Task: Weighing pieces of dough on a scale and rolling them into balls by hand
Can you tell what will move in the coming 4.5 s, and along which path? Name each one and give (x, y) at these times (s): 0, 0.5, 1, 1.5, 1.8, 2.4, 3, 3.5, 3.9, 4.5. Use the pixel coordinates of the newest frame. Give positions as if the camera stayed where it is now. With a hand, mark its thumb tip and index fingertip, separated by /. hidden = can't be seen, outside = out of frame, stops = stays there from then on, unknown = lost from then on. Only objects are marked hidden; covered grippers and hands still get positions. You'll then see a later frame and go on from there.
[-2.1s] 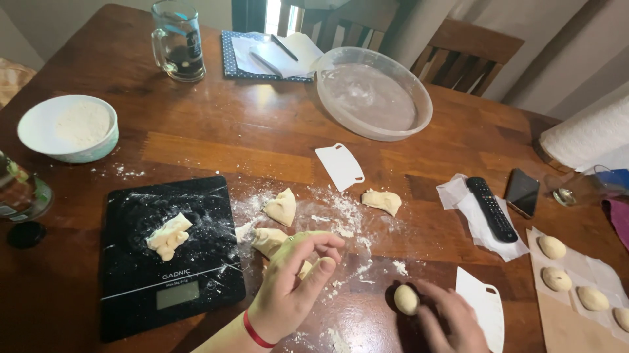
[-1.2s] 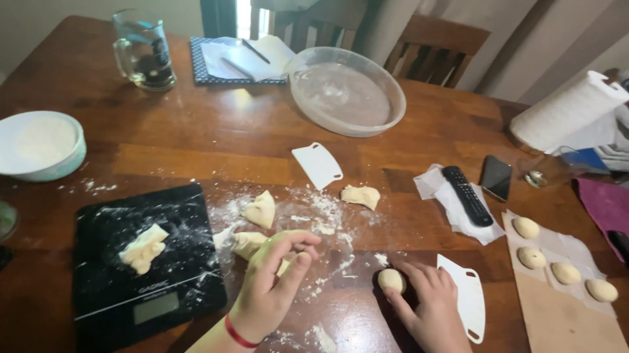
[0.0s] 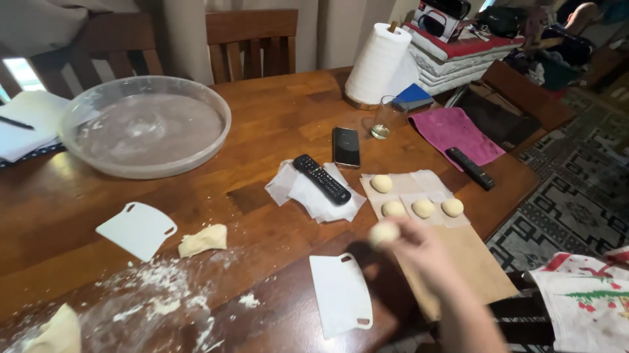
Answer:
round dough ball: (383, 234) (410, 173) (382, 202) (311, 274) (311, 274) hidden hidden hidden hidden hidden
piece of dough: (203, 240) (203, 240) (203, 240) (198, 246) (183, 281) (153, 352) (141, 352) outside (146, 351) (154, 334)
right hand: (381, 246)/(382, 224) (410, 179)/(415, 171) (388, 180)/(387, 176) (194, 265)/(178, 248) (161, 299)/(156, 291) outside outside outside outside (145, 350)/(139, 344)

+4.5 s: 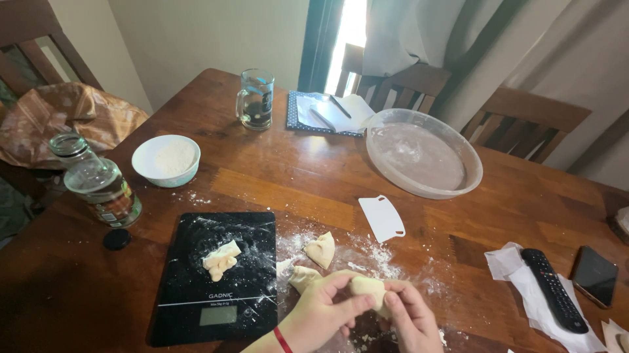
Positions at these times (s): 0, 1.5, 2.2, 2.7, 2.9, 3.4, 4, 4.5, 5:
piece of dough: (369, 291) (360, 307) (366, 292) (362, 295) (362, 305) (377, 295) (358, 296) (359, 296) (358, 302)
left hand: (374, 301)/(372, 292) (357, 287)/(371, 273) (380, 315)/(375, 278) (369, 297)/(376, 287) (367, 297)/(374, 293) (376, 307)/(363, 284) (371, 303)/(379, 290) (373, 303)/(372, 290) (371, 300)/(372, 301)
right hand: (385, 299)/(378, 291) (354, 328)/(363, 293) (371, 313)/(374, 297) (363, 319)/(373, 297) (355, 323)/(379, 301) (388, 306)/(391, 287) (357, 319)/(374, 304) (363, 319)/(374, 303) (364, 321)/(373, 303)

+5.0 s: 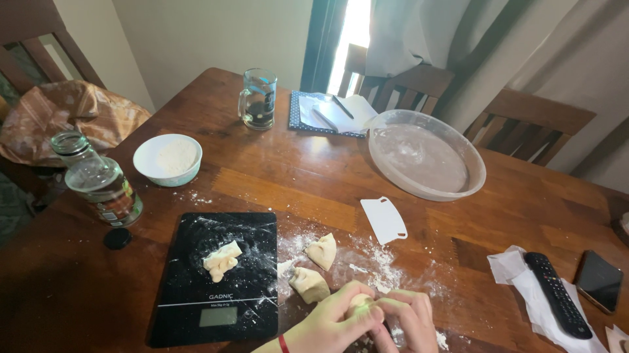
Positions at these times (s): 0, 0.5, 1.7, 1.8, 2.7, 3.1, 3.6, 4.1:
piece of dough: (361, 305) (361, 309) (354, 313) (350, 306) (354, 308) (356, 325) (369, 299) (372, 296)
left hand: (375, 304)/(375, 305) (369, 297)/(373, 305) (362, 293)/(370, 308) (359, 291)/(368, 301) (359, 324)/(353, 246) (371, 308)/(387, 305) (364, 294)/(367, 286) (361, 289)/(361, 284)
right hand: (367, 325)/(376, 306) (367, 327)/(376, 306) (362, 320)/(382, 296) (365, 321)/(380, 291) (363, 316)/(347, 301) (369, 314)/(345, 301) (374, 315)/(374, 283) (376, 316)/(377, 280)

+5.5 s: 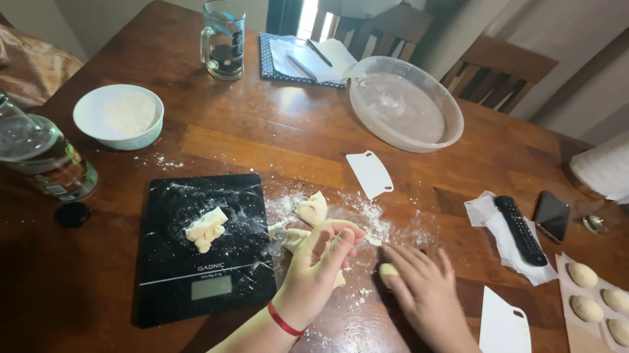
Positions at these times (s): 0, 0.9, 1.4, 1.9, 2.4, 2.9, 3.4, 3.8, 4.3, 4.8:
piece of dough: (389, 275) (388, 295) (387, 308) (412, 316) (399, 313) (406, 300) (418, 299) (423, 293) (430, 301) (444, 320)
left hand: (349, 237)/(361, 239) (355, 242)/(369, 246) (358, 244)/(371, 248) (360, 245)/(373, 251) (361, 244)/(373, 252) (360, 244)/(373, 251) (360, 244)/(374, 250) (359, 242)/(373, 250) (362, 243)/(375, 251) (365, 247)/(378, 252)
right hand: (387, 281)/(385, 252) (364, 311)/(360, 279) (388, 329)/(380, 298) (415, 332)/(411, 299) (391, 341)/(395, 301) (414, 315)/(402, 286) (419, 314)/(409, 287) (415, 304)/(412, 273) (411, 303)/(412, 271) (441, 352)/(453, 314)

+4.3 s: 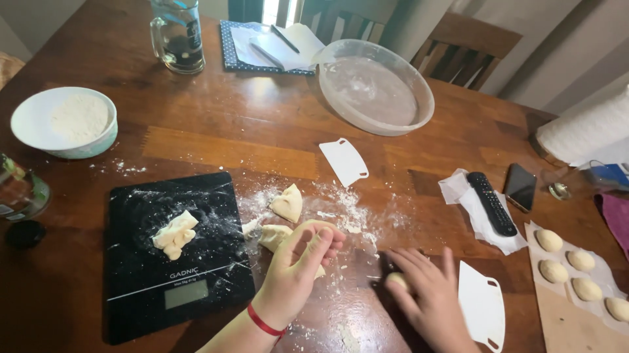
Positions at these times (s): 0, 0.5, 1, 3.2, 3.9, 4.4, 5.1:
piece of dough: (397, 284) (415, 299) (456, 293) outside hidden hidden hidden
piece of dough: (318, 271) (318, 271) (318, 271) (318, 271) (296, 278) (318, 277) (335, 261)
right hand: (386, 284)/(385, 254) (418, 327)/(427, 290) (416, 312)/(409, 282) (476, 291)/(471, 275) (307, 293)/(299, 273) (326, 271)/(320, 271) (342, 279)/(345, 255)

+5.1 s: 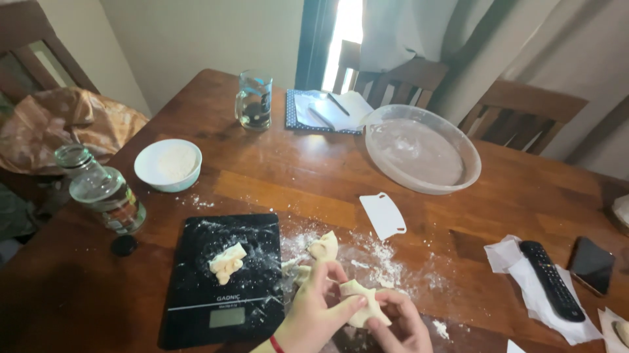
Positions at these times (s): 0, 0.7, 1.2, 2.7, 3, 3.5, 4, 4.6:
piece of dough: (363, 303) (349, 307) (355, 312) (353, 318) (370, 300) (349, 311) (352, 314) (347, 315)
left hand: (361, 299)/(346, 284) (356, 305)/(369, 292) (357, 303)/(364, 296) (354, 298)/(368, 291) (363, 311)/(355, 290) (357, 304)/(368, 297) (356, 299)/(365, 306) (351, 288)/(362, 305)
right hand: (367, 321)/(373, 298) (343, 333)/(364, 306) (352, 331)/(372, 304) (359, 327)/(361, 304) (381, 316)/(385, 299) (347, 335)/(369, 311) (354, 333)/(369, 310) (352, 334)/(362, 316)

